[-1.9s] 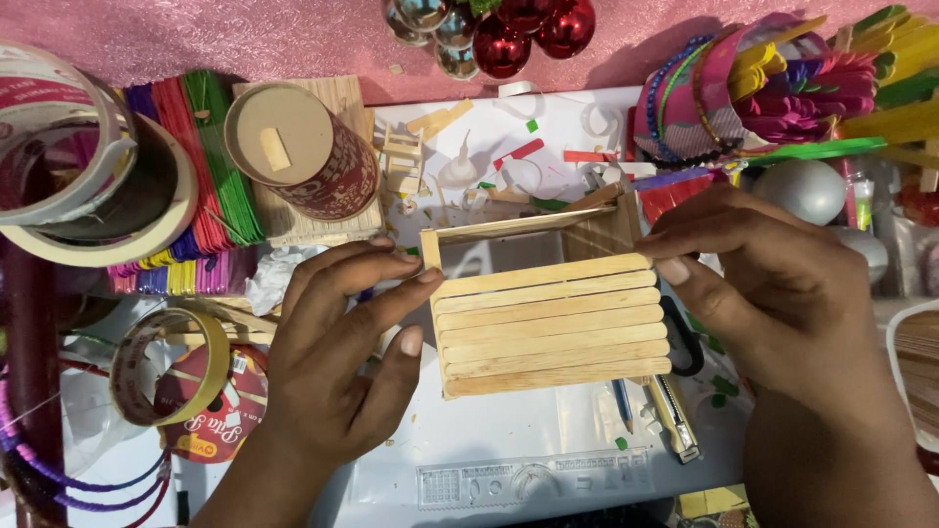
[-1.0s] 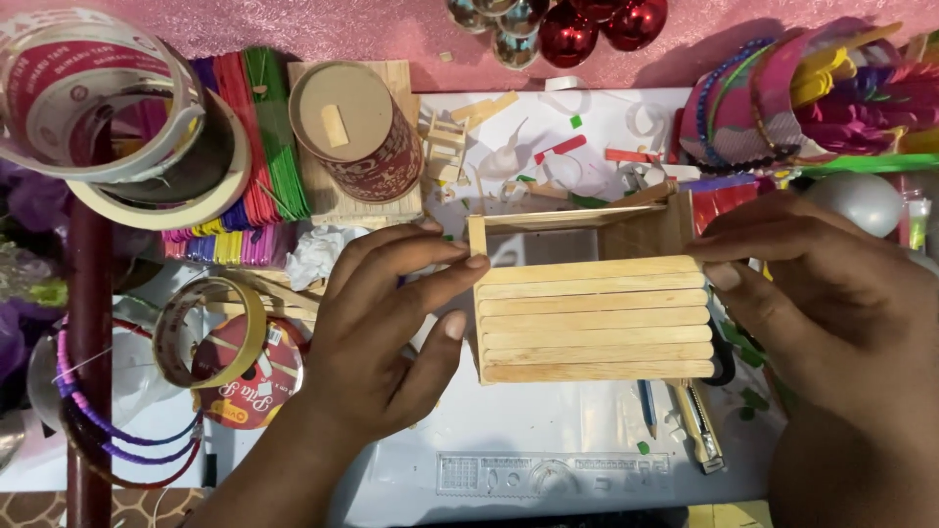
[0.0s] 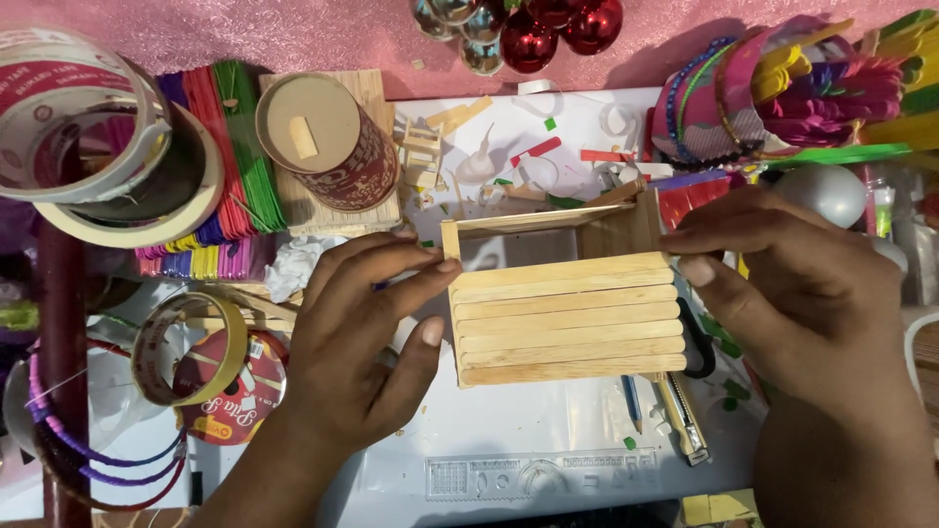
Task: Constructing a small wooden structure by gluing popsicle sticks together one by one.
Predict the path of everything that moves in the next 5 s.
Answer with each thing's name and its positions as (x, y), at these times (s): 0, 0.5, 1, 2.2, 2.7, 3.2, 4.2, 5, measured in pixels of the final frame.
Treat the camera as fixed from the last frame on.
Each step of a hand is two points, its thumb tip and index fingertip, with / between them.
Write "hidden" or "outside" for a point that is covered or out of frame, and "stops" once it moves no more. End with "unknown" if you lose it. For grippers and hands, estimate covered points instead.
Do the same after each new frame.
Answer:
grey-streaked popsicle stick: hidden hidden hidden hidden hidden (710, 206) (547, 240) (551, 259)
left hand: (430, 318)/(449, 266) (442, 391)/(459, 327) (519, 485)/(529, 353) (421, 414)/(451, 359) (400, 377)/(435, 332) (387, 315)/(405, 277) (397, 304)/(454, 269) (420, 293)/(450, 257)
right hand: (691, 265)/(672, 245) outside/(898, 306) outside (922, 343)/outside unknown

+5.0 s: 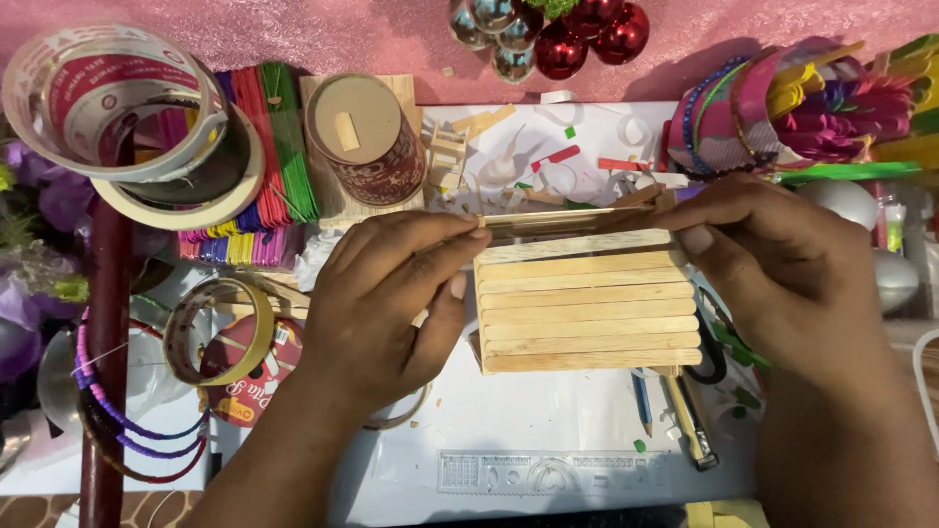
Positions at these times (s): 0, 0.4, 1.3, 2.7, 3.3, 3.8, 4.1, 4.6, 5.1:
left hand: (453, 270)/(483, 237) (484, 308)/(498, 258) (528, 362)/(553, 309) (546, 403)/(556, 303) (547, 380)/(554, 298) (555, 373)/(553, 300) (548, 404)/(548, 303) (463, 428)/(481, 284) (439, 344)/(456, 283)
right hand: (688, 227)/(666, 228) (698, 231)/(674, 220) (690, 237)/(669, 227) (922, 317)/(921, 267) unknown

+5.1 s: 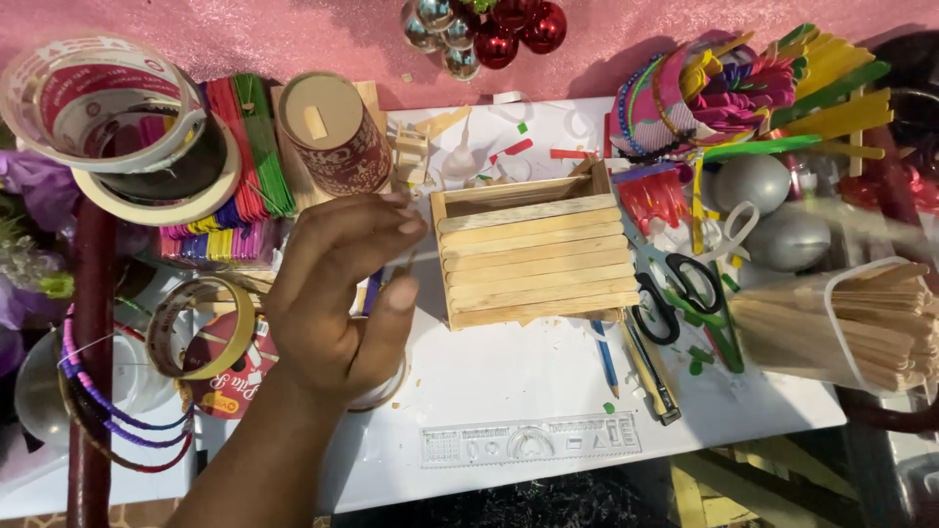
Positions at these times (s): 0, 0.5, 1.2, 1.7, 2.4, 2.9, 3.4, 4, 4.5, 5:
plain wooden popsicle stick: (873, 223) (547, 181) (523, 184) (519, 194) (520, 198) stops
left hand: (402, 280)/(415, 233) (423, 215)/(436, 190) (413, 213)/(440, 188) (414, 219)/(445, 198) (416, 219)/(441, 198) (417, 219)/(440, 199) (418, 219)/(437, 201) (419, 220)/(439, 202) (425, 231)/(447, 213) (433, 233)/(450, 210)
right hand: (765, 291)/(750, 284) (607, 172)/(602, 154) (608, 167)/(603, 155) (599, 178)/(588, 160) (614, 178)/(594, 175) (617, 180)/(599, 180) (615, 185)/(605, 180) stops

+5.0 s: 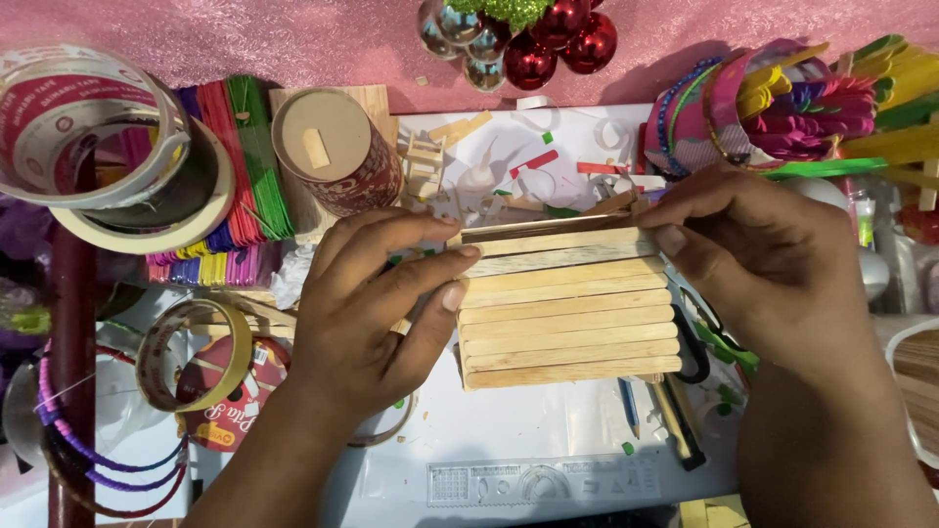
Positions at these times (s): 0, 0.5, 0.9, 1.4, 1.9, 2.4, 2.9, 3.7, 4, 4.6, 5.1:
left hand: (451, 280)/(471, 253) (455, 278)/(469, 248) (456, 280)/(465, 237) (446, 277)/(470, 249) (449, 280)/(466, 234) (451, 279)/(464, 234) (453, 279)/(466, 235) (489, 354)/(482, 207) (459, 302)/(462, 196) (452, 294)/(477, 221) (450, 283)/(473, 229)
right hand: (662, 230)/(652, 221) (662, 229)/(649, 224) (659, 230)/(647, 222) (608, 365)/(602, 314) (579, 405)/(584, 356) (563, 390)/(573, 346) (564, 386)/(578, 343) (738, 298)/(726, 256) (717, 260)/(692, 220) (694, 252)/(679, 217) (692, 247)/(688, 229)

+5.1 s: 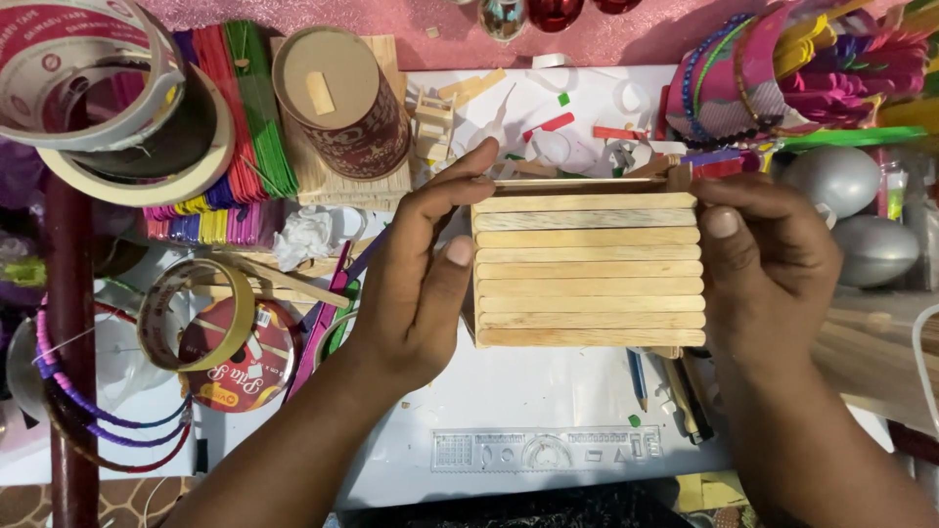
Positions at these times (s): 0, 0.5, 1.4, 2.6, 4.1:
left hand: (463, 243)/(487, 187) (462, 244)/(487, 188) (462, 241)/(488, 189) (461, 241)/(488, 193) (535, 382)/(549, 241)
right hand: (719, 214)/(714, 196) (718, 211)/(717, 193) (713, 213)/(714, 196) (714, 211)/(717, 195) (693, 364)/(749, 274)

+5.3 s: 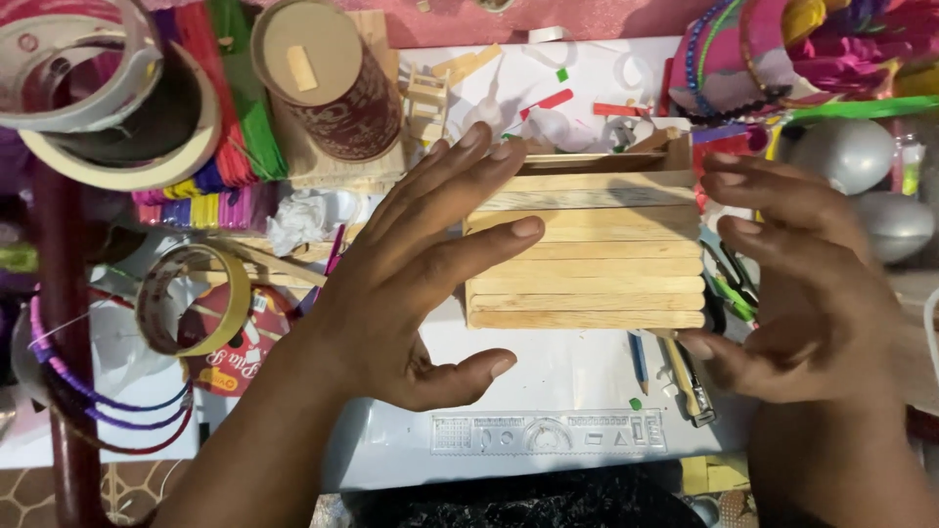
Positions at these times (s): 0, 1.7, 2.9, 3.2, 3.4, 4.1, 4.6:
plain wooden popsicle stick: hidden hidden (804, 135) (575, 146) (551, 152) (566, 160) (567, 168)
left hand: (514, 353)/(533, 232) (454, 355)/(463, 248) (405, 258)/(424, 206) (418, 247)/(443, 155) (417, 237)/(440, 147) (427, 236)/(461, 168) (426, 234)/(463, 168)

